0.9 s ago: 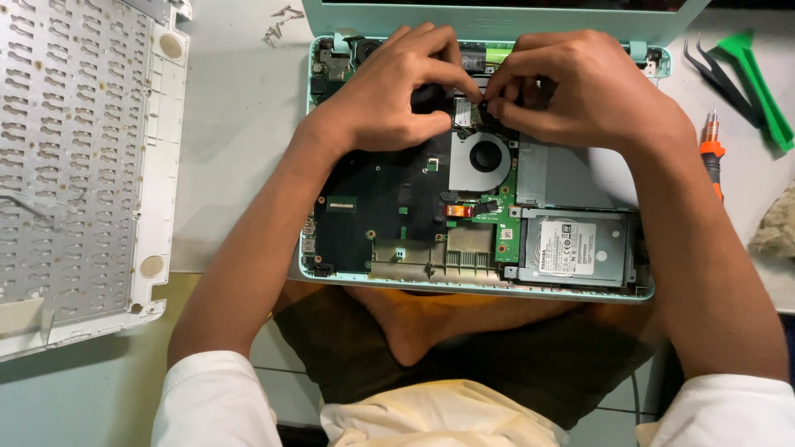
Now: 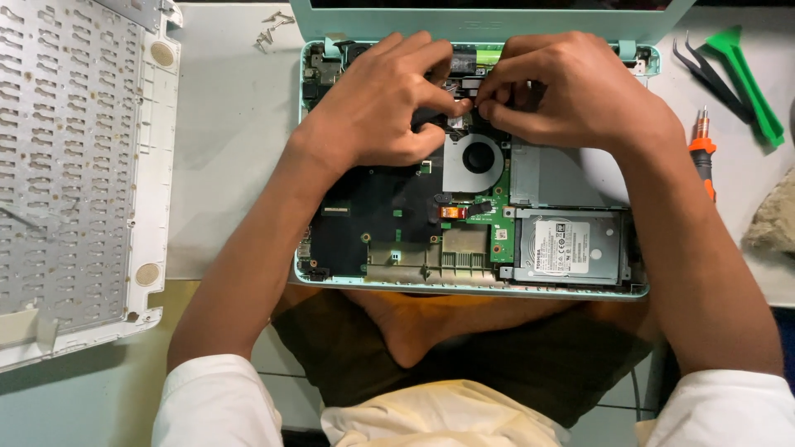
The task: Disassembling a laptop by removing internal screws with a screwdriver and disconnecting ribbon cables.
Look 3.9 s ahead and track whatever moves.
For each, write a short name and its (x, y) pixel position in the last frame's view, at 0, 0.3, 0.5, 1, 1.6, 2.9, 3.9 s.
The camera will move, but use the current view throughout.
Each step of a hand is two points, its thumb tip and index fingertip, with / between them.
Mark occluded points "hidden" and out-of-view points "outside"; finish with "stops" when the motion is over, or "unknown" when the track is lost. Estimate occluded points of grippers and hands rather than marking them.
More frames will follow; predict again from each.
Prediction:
right hand: (493, 105)/(485, 102) (498, 106)/(484, 104) (484, 107)/(483, 100) (490, 108)/(484, 108) (486, 109)/(485, 106) (499, 88)/(496, 93) (497, 98)/(485, 93)

